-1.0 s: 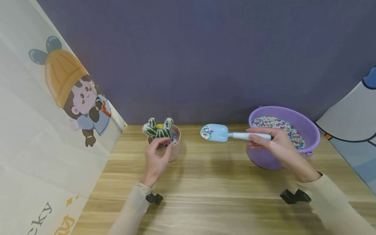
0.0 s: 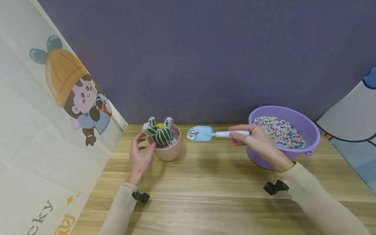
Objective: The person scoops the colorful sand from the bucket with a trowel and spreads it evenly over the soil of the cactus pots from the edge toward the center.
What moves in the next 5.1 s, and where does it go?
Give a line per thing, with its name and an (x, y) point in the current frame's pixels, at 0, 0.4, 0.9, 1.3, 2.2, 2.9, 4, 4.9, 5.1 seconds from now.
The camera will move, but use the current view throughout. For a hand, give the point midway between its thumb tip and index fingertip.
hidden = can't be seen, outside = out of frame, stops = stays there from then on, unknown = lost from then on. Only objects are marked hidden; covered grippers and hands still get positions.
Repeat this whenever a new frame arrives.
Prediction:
light blue trowel: (216, 134) (208, 133) (201, 132) (197, 132) (192, 134) stops
left hand: (149, 139) (152, 138) (153, 137) (157, 138) (159, 141) (162, 141) stops
right hand: (232, 132) (222, 131) (215, 129) (209, 129) (201, 130) (199, 128) (201, 128) (195, 130) (194, 132)

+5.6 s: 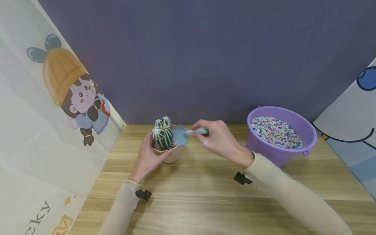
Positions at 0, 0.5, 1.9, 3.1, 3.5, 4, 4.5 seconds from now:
light blue trowel: (190, 133) (191, 132) (222, 126) (249, 124) (259, 127) (272, 127) (284, 128)
left hand: (164, 140) (163, 140) (154, 135) (180, 145) (192, 147) (202, 146) (214, 144)
right hand: (193, 134) (195, 134) (235, 123) (267, 122) (277, 125) (293, 127) (307, 128)

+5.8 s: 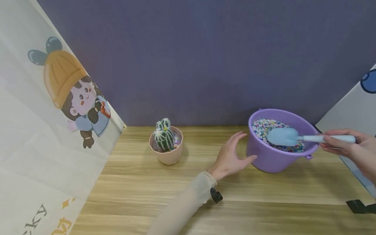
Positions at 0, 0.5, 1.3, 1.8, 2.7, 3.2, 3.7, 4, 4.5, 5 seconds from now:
light blue trowel: (306, 138) (326, 137) (305, 139) (294, 136) (304, 137) (308, 140) (308, 141) (307, 141) (307, 138) (308, 135)
left hand: (254, 146) (262, 141) (261, 135) stops
right hand: (329, 136) (347, 130) (325, 135) (309, 134) (326, 136) (329, 137) (330, 139) (331, 140) (332, 138) (335, 135)

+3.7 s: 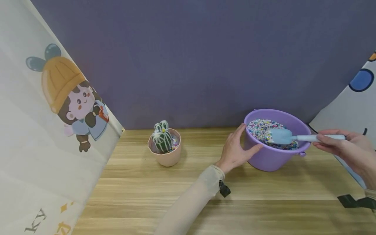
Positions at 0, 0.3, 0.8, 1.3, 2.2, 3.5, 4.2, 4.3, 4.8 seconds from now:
light blue trowel: (301, 138) (300, 138) (300, 135) (301, 132) (289, 133) (264, 134) (252, 135) (250, 135) (243, 137)
right hand: (321, 135) (322, 136) (323, 135) (325, 132) (314, 132) (288, 134) (276, 134) (274, 134) (265, 135)

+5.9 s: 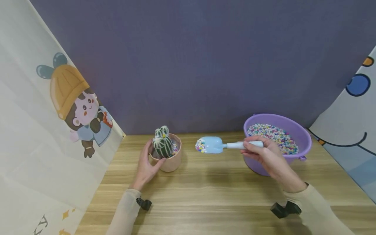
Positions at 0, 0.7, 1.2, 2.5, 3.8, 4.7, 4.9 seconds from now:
light blue trowel: (227, 146) (225, 147) (219, 139) (198, 145) (195, 143) stops
right hand: (247, 143) (242, 144) (236, 135) (208, 141) (201, 137) stops

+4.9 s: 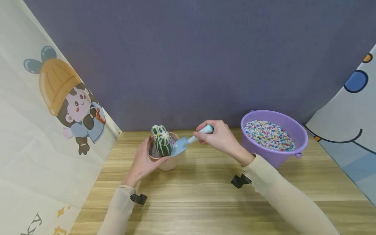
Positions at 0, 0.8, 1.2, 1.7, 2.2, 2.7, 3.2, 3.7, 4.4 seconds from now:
light blue trowel: (192, 140) (200, 136) (211, 132) (227, 132) (242, 134) (252, 133) (260, 133) (271, 132) (285, 131)
left hand: (160, 147) (157, 148) (155, 146) (170, 157) (178, 159) (184, 159) (191, 156) (206, 154) (234, 151)
right hand: (197, 134) (208, 129) (224, 126) (242, 127) (259, 129) (272, 128) (283, 127) (295, 127) (309, 125)

